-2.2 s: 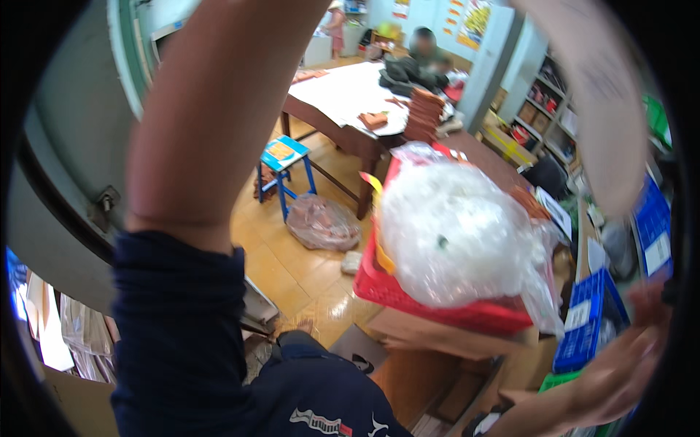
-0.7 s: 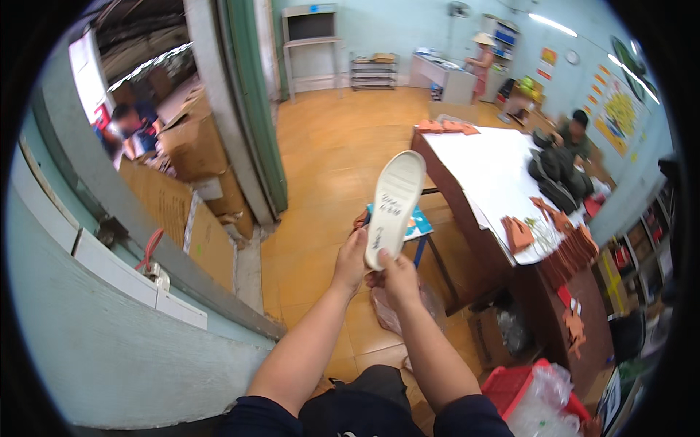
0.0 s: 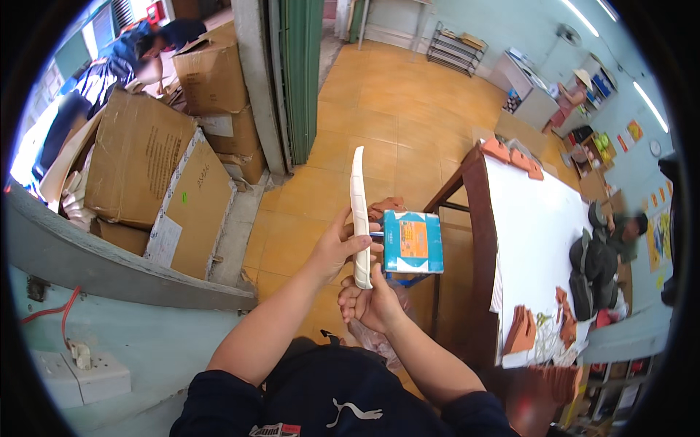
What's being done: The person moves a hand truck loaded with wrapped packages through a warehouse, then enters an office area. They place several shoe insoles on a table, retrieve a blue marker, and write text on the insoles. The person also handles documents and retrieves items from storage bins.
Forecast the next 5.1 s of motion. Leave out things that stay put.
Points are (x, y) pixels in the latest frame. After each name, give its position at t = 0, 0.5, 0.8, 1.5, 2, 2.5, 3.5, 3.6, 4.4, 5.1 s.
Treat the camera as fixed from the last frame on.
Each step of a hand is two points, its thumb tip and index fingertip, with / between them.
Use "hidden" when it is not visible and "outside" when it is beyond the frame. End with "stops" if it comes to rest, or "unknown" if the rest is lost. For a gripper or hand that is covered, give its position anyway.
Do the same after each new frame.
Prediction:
white shoe sole with black writing: (360, 219) (338, 154) (355, 122) (323, 105) (426, 58) (421, 66) (524, 72) (526, 73) (543, 85) (544, 74)
blue marker: hidden (371, 252) (386, 228) hidden hidden hidden (526, 93) (528, 93) (521, 78) (535, 68)
left hand: (367, 234)/(358, 204) (337, 158)/(343, 167) (356, 124)/(357, 128) (314, 106)/(309, 107) (423, 56)/(422, 56) (420, 64)/(418, 64) (520, 67)/(520, 69) (523, 68)/(523, 70) (538, 82)/(545, 86) (542, 71)/(545, 78)
right hand: (376, 267)/(347, 288) (371, 254)/(375, 259) (381, 226)/(380, 230) (418, 146)/(417, 152) (446, 115)/(446, 119) (477, 108)/(476, 111) (530, 94)/(528, 95) (532, 95)/(530, 95) (525, 81)/(524, 82) (537, 68)/(539, 73)

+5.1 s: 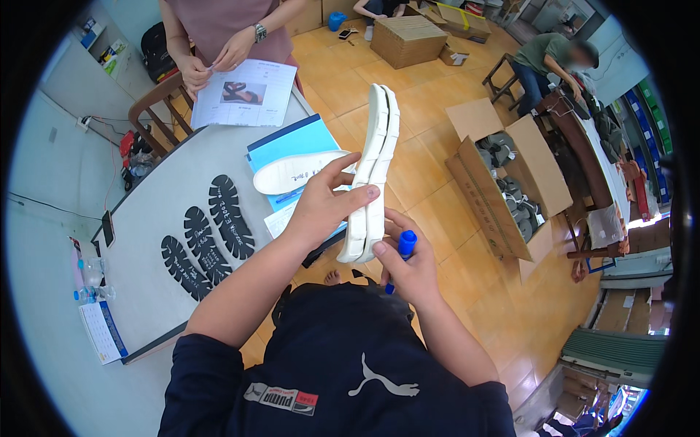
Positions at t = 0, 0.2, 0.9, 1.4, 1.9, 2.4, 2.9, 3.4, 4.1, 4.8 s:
white shoe sole with black writing: (366, 169) (369, 169) (395, 183) (382, 231) (311, 222) (410, 212) (437, 329) (332, 161) (401, 187) (397, 165)
white shoe sole with blue writing: (383, 175) (386, 175) (426, 184) (392, 250) (409, 240) (427, 228) (383, 203) (342, 181) (418, 198) (420, 204)
blue marker: (400, 259) (403, 260) (415, 229) (459, 218) (518, 279) (480, 272) (487, 282) (475, 283) (413, 236) (441, 255)
left hand: (373, 189)/(358, 158) (378, 194)/(360, 161) (389, 231)/(364, 170) (363, 277)/(370, 209) (278, 254)/(314, 202) (401, 244)/(405, 196) (420, 320)/(456, 305) (330, 174)/(340, 168) (394, 213)/(403, 190) (402, 226)/(399, 189)
right hand: (376, 244)/(383, 210) (378, 247)/(385, 213) (390, 226)/(412, 198) (466, 181)/(453, 201) (539, 251)/(525, 257) (482, 244)/(476, 249) (488, 256)/(484, 262) (478, 256)/(473, 261) (390, 235)/(422, 203) (440, 231)/(438, 229)

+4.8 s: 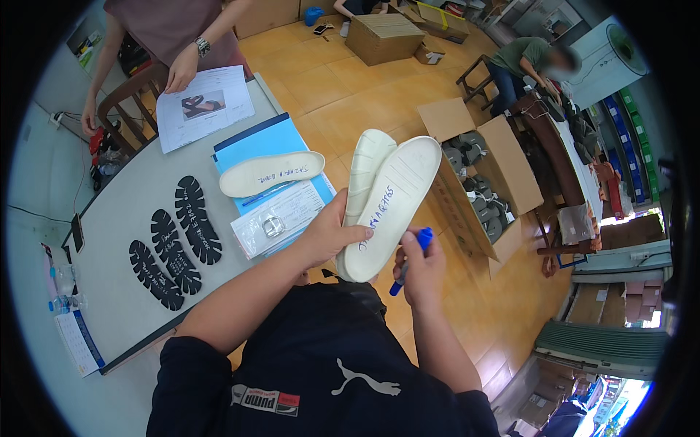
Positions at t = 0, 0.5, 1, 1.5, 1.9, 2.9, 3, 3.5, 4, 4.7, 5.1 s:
white shoe sole with black writing: (366, 169) (358, 157) (336, 171) (330, 165) (353, 167) (363, 172) stops
white shoe sole with blue writing: (389, 209) (374, 202) (360, 209) (357, 210) (368, 216) (374, 221) stops
blue marker: (411, 260) (427, 258) (408, 226) (441, 202) (403, 235) (409, 241) (410, 238) (416, 238) (425, 233) (430, 231) (436, 229)
left hand: (371, 232)/(368, 193) (351, 208)/(359, 173) (340, 220)/(348, 183) (335, 214)/(343, 177) (342, 216)/(354, 175) (349, 221)/(363, 183) stops
right hand: (410, 236)/(408, 234) (418, 260)/(420, 245) (393, 245)/(391, 235) (431, 217)/(411, 196) (368, 244)/(372, 223) (373, 250)/(378, 235) (376, 246)/(382, 231) (383, 244)/(388, 230) (393, 239)/(398, 226) (398, 235)/(406, 222) (404, 232)/(413, 221)

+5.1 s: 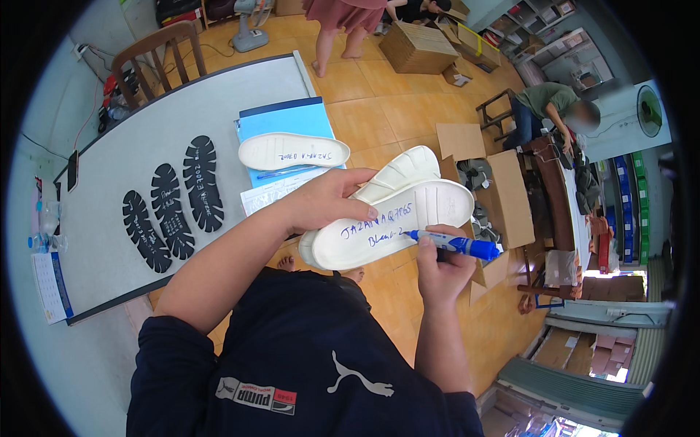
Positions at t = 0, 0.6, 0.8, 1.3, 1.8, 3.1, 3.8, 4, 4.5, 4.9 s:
white shoe sole with black writing: (399, 175) (272, 119) (259, 116) (284, 142) hidden hidden (319, 246) stops
white shoe sole with blue writing: (393, 225) (287, 151) (277, 150) (308, 177) (317, 178) (306, 185) stops
white shoe sole with blue writing: (293, 152) (293, 152) (293, 152) (293, 152) (293, 152) (379, 214) (403, 234) (409, 234) (413, 233) (414, 233)
blue marker: (453, 243) (467, 242) (448, 238) (435, 237) (426, 234) (439, 235) (462, 265) (430, 268) stops
left hand: (373, 217)/(389, 183) (270, 157)/(264, 132) (259, 155)/(253, 126) (280, 166)/(277, 154) (299, 202)/(297, 197) (399, 176)/(400, 156) (373, 211)/(383, 222) (379, 215)/(391, 222) (385, 212)/(398, 221) (384, 215)/(397, 221)
right hand: (423, 239)/(433, 230) (448, 241)/(447, 236) (457, 238)/(437, 239) (444, 230)/(423, 237) (433, 228)/(414, 235) (422, 214)/(441, 204) (446, 255)/(451, 241) (406, 262)/(411, 252) (407, 262)/(414, 252) (411, 259)/(418, 253)

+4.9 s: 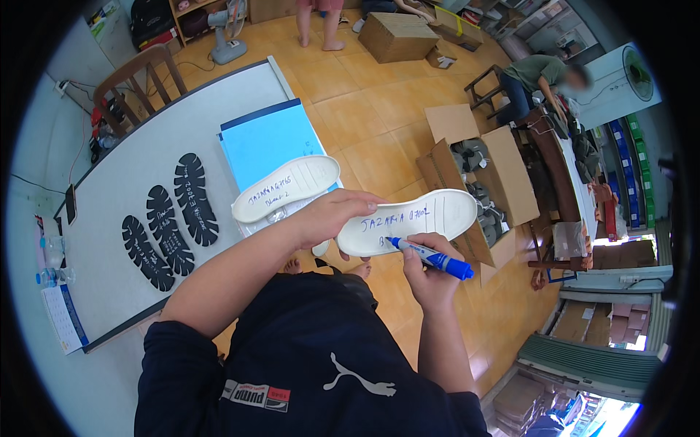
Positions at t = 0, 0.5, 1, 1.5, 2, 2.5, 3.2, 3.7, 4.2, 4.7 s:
white shoe sole with blue writing: (407, 223) (406, 224) (407, 226) (407, 226) (406, 226) (375, 202) (288, 183) stops
blue marker: (431, 257) (436, 257) (445, 258) (443, 257) (450, 254) (482, 258) (448, 249) (453, 273) (476, 316) (475, 331)
left hand: (371, 208)/(387, 213) (370, 209)/(387, 211) (370, 210)/(385, 214) (369, 210)/(385, 214) (369, 210)/(383, 214) (332, 194)/(343, 190) (246, 183)/(244, 175) (350, 274)/(350, 272) (396, 281)/(392, 281) (457, 321)/(453, 319)
right hand: (404, 250)/(410, 242) (408, 251)/(414, 245) (420, 249)/(425, 245) (420, 249)/(425, 244) (428, 246)/(434, 243) (468, 248)/(471, 241) (464, 247)/(446, 244) (453, 273)/(449, 266) (478, 319)/(470, 314) (473, 335)/(466, 336)

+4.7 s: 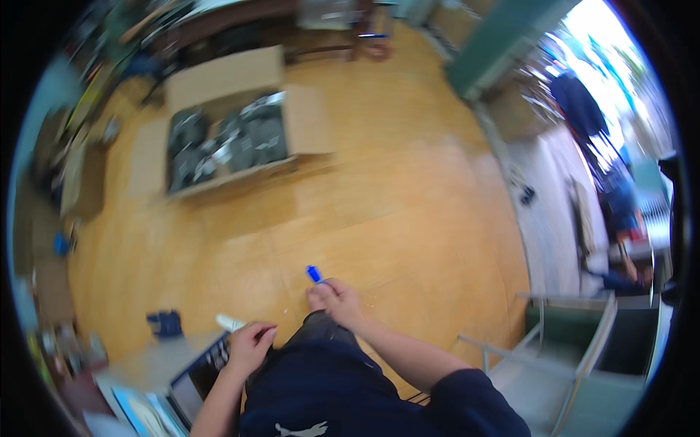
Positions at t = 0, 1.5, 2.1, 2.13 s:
blue marker: (317, 280) (255, 411) (262, 405) (262, 404)
left hand: (273, 333)/(273, 330) (259, 424)/(258, 415) (266, 411)/(268, 406) (265, 410)/(266, 405)
right hand: (319, 291)/(318, 297) (293, 293)/(298, 290) (287, 283)/(291, 281) (285, 284)/(289, 282)

